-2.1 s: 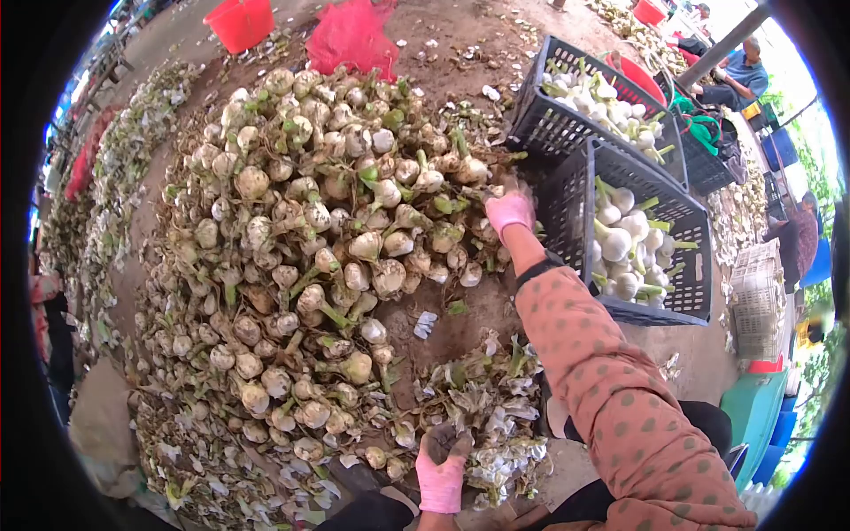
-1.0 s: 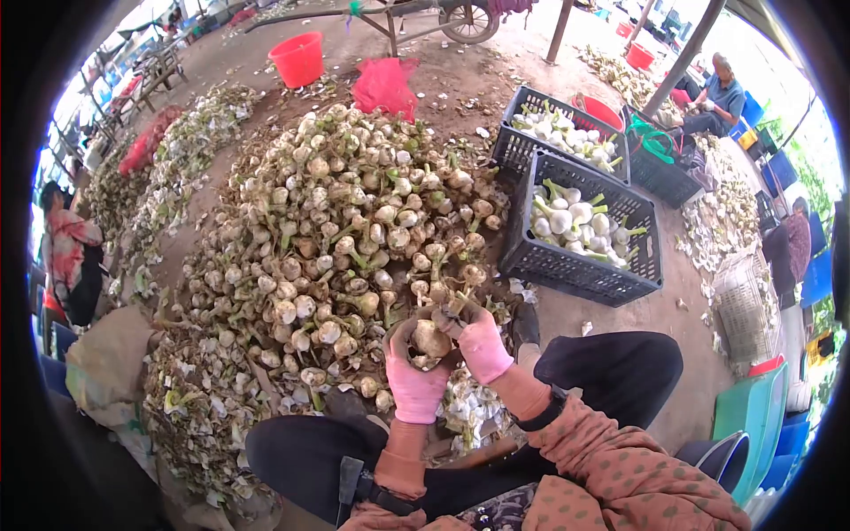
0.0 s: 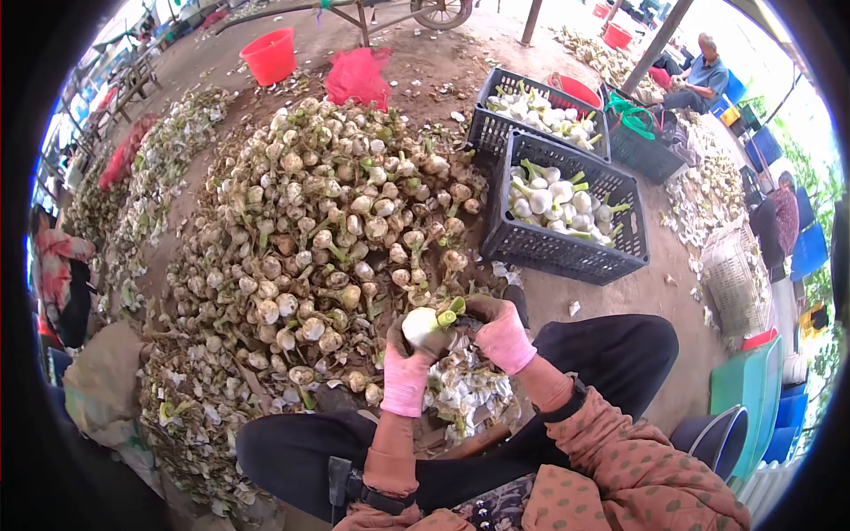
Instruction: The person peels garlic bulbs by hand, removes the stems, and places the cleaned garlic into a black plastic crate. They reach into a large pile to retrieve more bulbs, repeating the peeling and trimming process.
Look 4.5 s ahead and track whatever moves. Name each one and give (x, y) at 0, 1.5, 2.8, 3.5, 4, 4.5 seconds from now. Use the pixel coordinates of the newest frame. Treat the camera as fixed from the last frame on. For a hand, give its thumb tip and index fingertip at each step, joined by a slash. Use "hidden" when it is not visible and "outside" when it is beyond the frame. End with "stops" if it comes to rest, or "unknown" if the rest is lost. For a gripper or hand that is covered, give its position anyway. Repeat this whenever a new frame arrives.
garlic bulb with green stem: (422, 327) (455, 346) hidden hidden hidden hidden
garlic bulb with long green stem: (454, 262) (454, 262) (449, 248) (413, 310) (422, 326) (428, 328)
left hand: (428, 336)/(418, 319) (444, 351)/(449, 323) (432, 332)/(419, 318) (438, 334)/(404, 302) (447, 344)/(411, 312) (413, 324)/(428, 311)
right hand: (456, 326)/(453, 305) (481, 346)/(470, 340) (460, 270)/(443, 254) (425, 313)/(423, 288) (433, 317)/(436, 304) (456, 321)/(450, 306)

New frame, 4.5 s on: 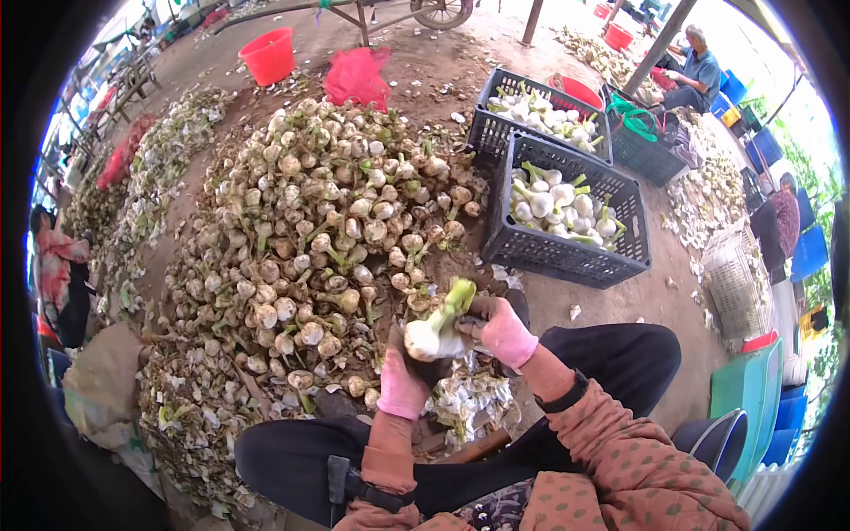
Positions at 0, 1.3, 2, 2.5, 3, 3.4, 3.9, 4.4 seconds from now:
garlic bulb with long green stem: (428, 339) (444, 341) (441, 351) (456, 372) (443, 361) (438, 354) (456, 334) (601, 184)
left hand: (412, 333)/(427, 320) (458, 355)/(440, 320) (443, 358)/(446, 329) (463, 380)/(448, 327) (475, 367)/(427, 312) (465, 357)/(419, 319) (441, 342)/(441, 335) (464, 374)/(465, 363)
right hand: (456, 329)/(450, 314) (482, 328)/(466, 306) (481, 335)/(474, 324) (494, 341)/(486, 334) (451, 358)/(451, 338) (476, 359)/(459, 311) (465, 344)/(454, 319) (555, 207)/(540, 199)

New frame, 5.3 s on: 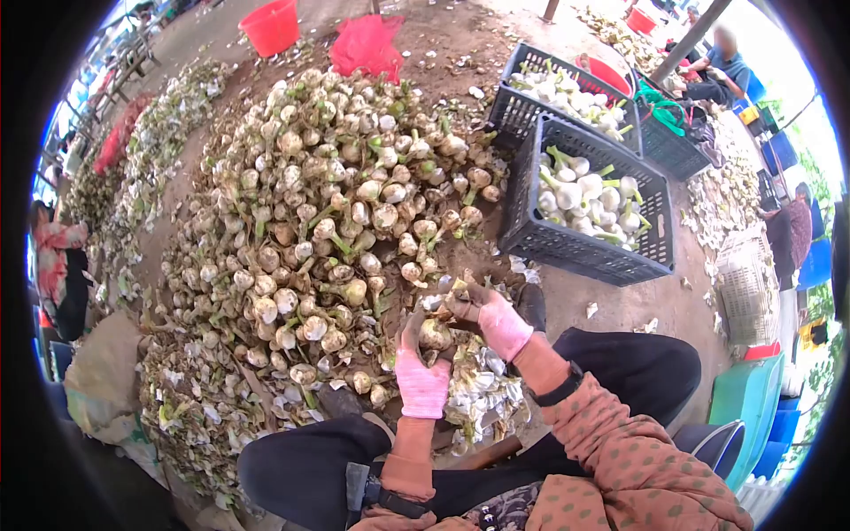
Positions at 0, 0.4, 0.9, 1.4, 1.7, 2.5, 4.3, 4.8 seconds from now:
garlic bulb with green stem: (434, 332) (443, 349) (442, 356) (452, 351) (440, 356) (478, 362) (492, 334) hidden
left hand: (450, 351)/(421, 315) (447, 365)/(427, 331) (462, 377)/(431, 332) (424, 351)/(446, 338) (456, 366)/(438, 337) (485, 380)/(472, 343) (464, 357)/(441, 333) (369, 347)/(349, 340)
right hand: (446, 310)/(442, 296) (448, 335)/(447, 321) (471, 351)/(462, 332) (486, 356)/(476, 336) (477, 355)/(469, 332) (496, 358)/(487, 336) (497, 346)/(494, 314) (440, 342)/(431, 332)

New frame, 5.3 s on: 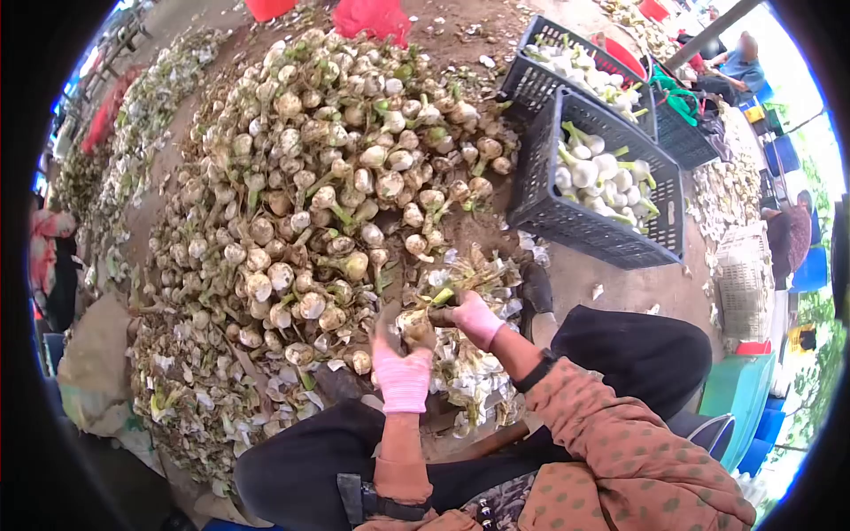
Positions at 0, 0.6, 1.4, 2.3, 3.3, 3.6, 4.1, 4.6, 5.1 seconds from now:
garlic bulb with green stem: (416, 328) (445, 338) (452, 336) (490, 346) (487, 346) (494, 321) (453, 325) (464, 330) (454, 321)
left hand: (423, 324)/(390, 298) (469, 361)/(433, 329) (446, 342)/(445, 322) (507, 373)/(481, 326) (476, 360)/(489, 330) (465, 363)/(457, 328) (431, 335)/(450, 321) (485, 349)/(456, 319) (463, 335)/(439, 315)
right hand: (430, 313)/(431, 300) (459, 326)/(457, 307) (495, 334)/(487, 312) (530, 356)/(511, 318) (517, 358)/(504, 331) (519, 325)/(518, 318) (503, 417)/(478, 399) (512, 348)/(489, 338) (502, 372)/(487, 337)

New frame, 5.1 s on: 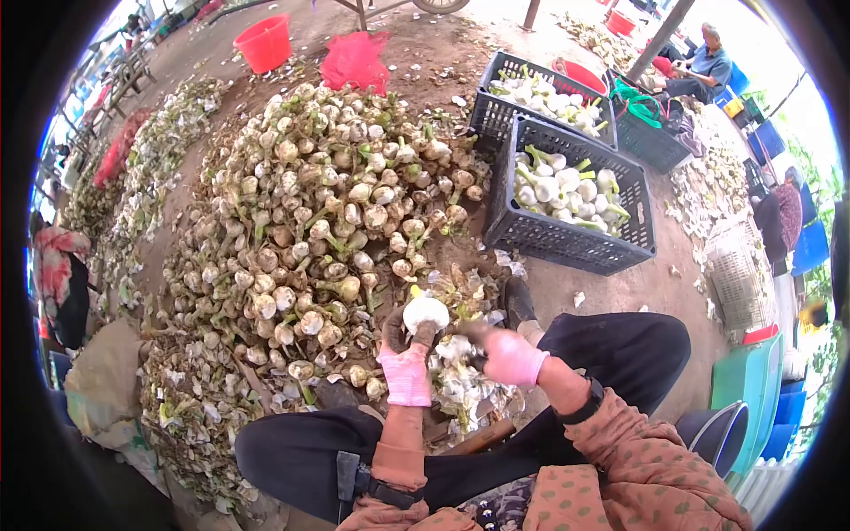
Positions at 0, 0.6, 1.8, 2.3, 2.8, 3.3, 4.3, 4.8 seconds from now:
garlic bulb with green stem: (425, 316) (574, 192) hidden hidden hidden hidden hidden hidden
garlic bulb with green stem: hidden hidden (414, 311) (415, 328) (430, 336) (431, 337) (466, 320) (562, 184)
left hand: (429, 324)/(411, 309) (437, 338)/(438, 330) (428, 330)/(401, 295) (437, 340)/(400, 305) (402, 329)/(437, 317) (444, 343)/(430, 317) (444, 339)/(440, 320) (461, 373)/(454, 349)
right hand: (472, 360)/(455, 329) (584, 206)/(565, 194) (423, 284)/(415, 290) (424, 311)/(423, 303) (454, 317)/(446, 298) (457, 319)/(454, 296) (468, 332)/(457, 302) (580, 196)/(560, 191)

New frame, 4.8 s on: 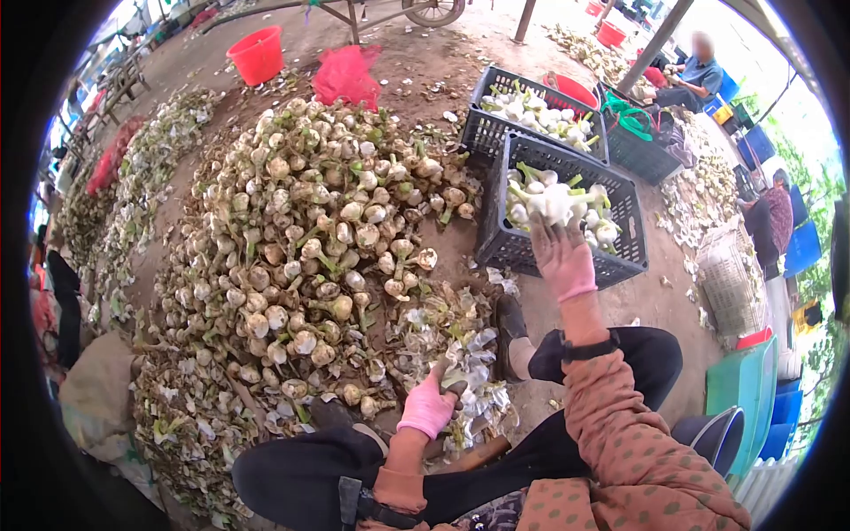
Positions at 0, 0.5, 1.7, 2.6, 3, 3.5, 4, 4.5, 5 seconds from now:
garlic bulb with pale stem: (426, 259) (422, 255) (418, 351) (435, 351) (424, 340) (431, 352) (445, 355) (450, 364) (470, 382)
left hand: (456, 393)/(448, 369) (455, 376)/(440, 353) (442, 360)/(408, 337) (441, 365)/(428, 338) (428, 355)/(424, 331) (413, 361)/(427, 344) (456, 378)/(454, 357) (427, 361)/(442, 346) (446, 377)/(472, 364)
right hand: (573, 216)/(553, 211) (424, 262)/(435, 257) (435, 339)/(424, 313) (457, 336)/(455, 321) (456, 330)/(457, 313) (458, 325)/(447, 305) (479, 325)/(462, 298) (483, 357)/(464, 344) (492, 333)/(477, 323)

